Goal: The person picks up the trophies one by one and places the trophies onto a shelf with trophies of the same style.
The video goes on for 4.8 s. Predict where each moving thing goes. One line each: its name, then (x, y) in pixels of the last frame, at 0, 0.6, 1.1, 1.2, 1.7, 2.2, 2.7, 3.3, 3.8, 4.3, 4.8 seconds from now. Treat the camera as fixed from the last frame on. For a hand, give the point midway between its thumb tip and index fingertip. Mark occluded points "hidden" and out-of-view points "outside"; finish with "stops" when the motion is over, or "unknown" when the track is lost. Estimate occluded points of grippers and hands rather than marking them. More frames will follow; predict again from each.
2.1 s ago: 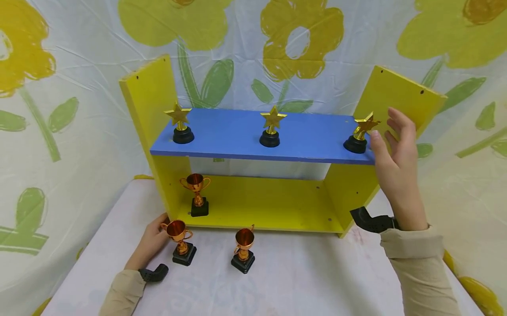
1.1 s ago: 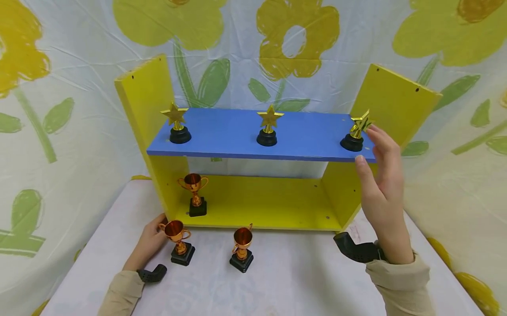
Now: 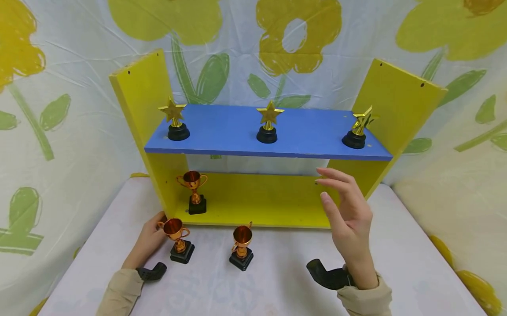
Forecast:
right hand: (332, 188) (306, 194) (284, 201) (283, 202) (272, 207) (261, 215) (251, 228) (245, 237) stops

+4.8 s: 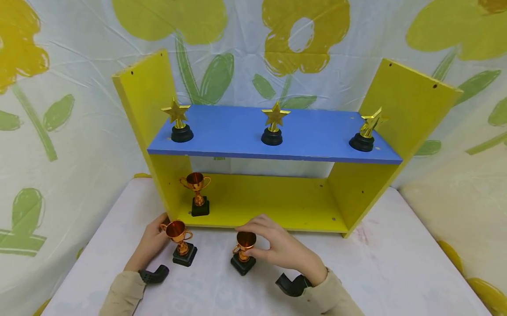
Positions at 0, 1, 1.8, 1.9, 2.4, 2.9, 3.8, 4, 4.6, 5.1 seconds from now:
bronze cup trophy with black base: (245, 251) (252, 238) (261, 222) (263, 221) (265, 215) (265, 208) (262, 200) stops
right hand: (248, 242) (257, 225) (268, 210) (270, 208) (272, 202) (272, 195) (268, 186) (268, 186) (269, 186) (272, 181)

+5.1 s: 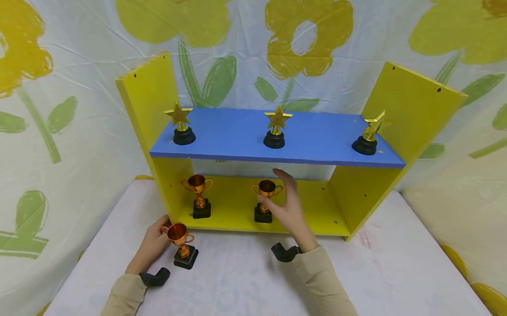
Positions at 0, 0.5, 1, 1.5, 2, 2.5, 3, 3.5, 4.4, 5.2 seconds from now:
right hand: (274, 183) (269, 186) (263, 189) (248, 191) (225, 192) (206, 198) (191, 210) (193, 221) (184, 233) (186, 233)

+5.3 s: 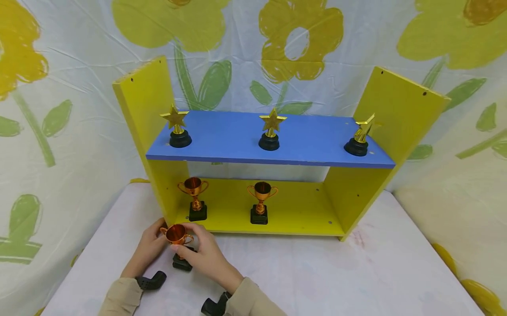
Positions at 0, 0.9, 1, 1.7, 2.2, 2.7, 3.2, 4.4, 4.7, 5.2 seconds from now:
bronze cup trophy with black base: (180, 247) (193, 246) (195, 245) (218, 240) (247, 234) (263, 233) (281, 229) (316, 219) (322, 217) (324, 216)
right hand: (183, 235) (196, 235) (197, 235) (225, 228) (255, 223) (273, 222) (293, 218) (330, 207) (337, 207) (340, 208)

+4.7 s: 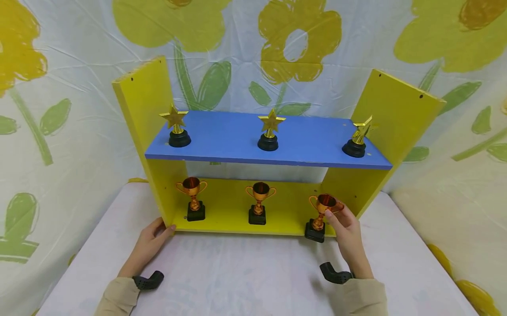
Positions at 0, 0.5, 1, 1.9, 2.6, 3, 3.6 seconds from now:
bronze cup trophy with black base: (320, 218) (322, 216) (322, 216) (322, 216) (325, 210) (326, 207) (327, 207)
right hand: (334, 208) (337, 209) (337, 207) (336, 201) (337, 195) (338, 191) (340, 192)

